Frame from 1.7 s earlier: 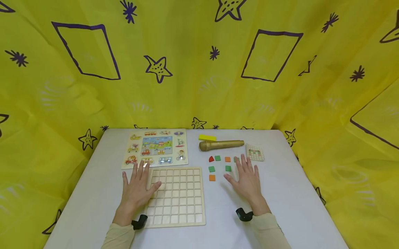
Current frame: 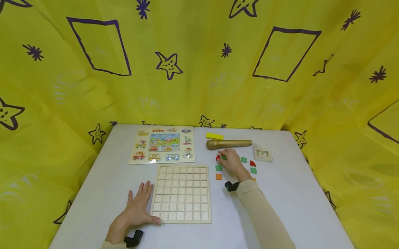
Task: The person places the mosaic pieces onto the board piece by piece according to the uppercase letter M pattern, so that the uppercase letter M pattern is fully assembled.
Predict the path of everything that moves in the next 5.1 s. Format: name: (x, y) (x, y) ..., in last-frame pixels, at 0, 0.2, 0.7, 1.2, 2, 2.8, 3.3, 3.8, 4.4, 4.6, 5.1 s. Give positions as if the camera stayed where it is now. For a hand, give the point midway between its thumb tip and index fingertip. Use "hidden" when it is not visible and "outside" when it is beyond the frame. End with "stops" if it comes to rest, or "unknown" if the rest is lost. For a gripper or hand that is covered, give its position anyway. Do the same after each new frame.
red quarter-circle tile: (218, 158) (218, 158) (218, 158) (218, 157) (211, 153) (182, 166) (172, 177) (168, 182) stops
right hand: (221, 156) (221, 157) (220, 158) (220, 158) (212, 154) (184, 166) (173, 178) (170, 182) stops

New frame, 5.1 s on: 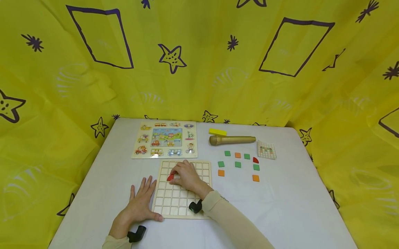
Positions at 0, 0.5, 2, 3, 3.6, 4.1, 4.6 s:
right hand: (172, 179) (172, 179) (173, 179) (208, 151) (228, 150) (232, 152) (231, 154)

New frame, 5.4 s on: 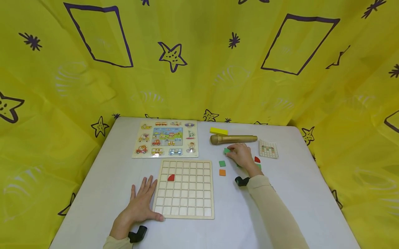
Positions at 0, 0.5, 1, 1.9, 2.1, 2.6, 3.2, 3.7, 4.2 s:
green square tile: (227, 151) (220, 150) (206, 152) (182, 168) (180, 171) (179, 176) stops
right hand: (230, 152) (223, 151) (210, 153) (185, 169) (182, 172) (181, 177) stops

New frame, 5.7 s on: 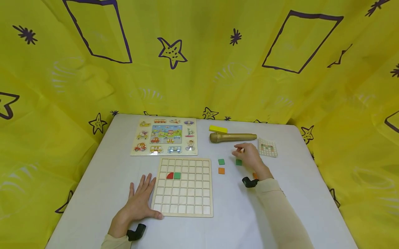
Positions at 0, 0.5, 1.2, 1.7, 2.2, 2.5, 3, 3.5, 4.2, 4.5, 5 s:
orange square tile: (238, 151) (238, 153) (238, 153) (237, 150) (229, 146) (222, 147) (203, 157) (188, 168) (184, 175) stops
right hand: (236, 150) (242, 152) (242, 153) (240, 150) (232, 147) (225, 147) (205, 158) (190, 169) (187, 176) stops

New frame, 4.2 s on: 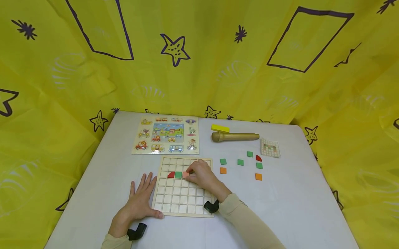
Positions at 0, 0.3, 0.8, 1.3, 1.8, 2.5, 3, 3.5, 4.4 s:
right hand: (188, 176) (188, 176) (188, 176) (188, 176) (202, 165) (235, 154) (252, 152) stops

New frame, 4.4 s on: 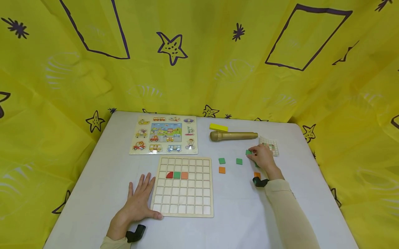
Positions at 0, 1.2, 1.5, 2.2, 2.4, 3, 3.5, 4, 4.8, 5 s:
green square tile: (248, 152) (232, 149) (225, 151) (203, 166) (199, 169) (192, 175) stops
right hand: (252, 153) (234, 151) (227, 153) (204, 168) (201, 171) (194, 176) stops

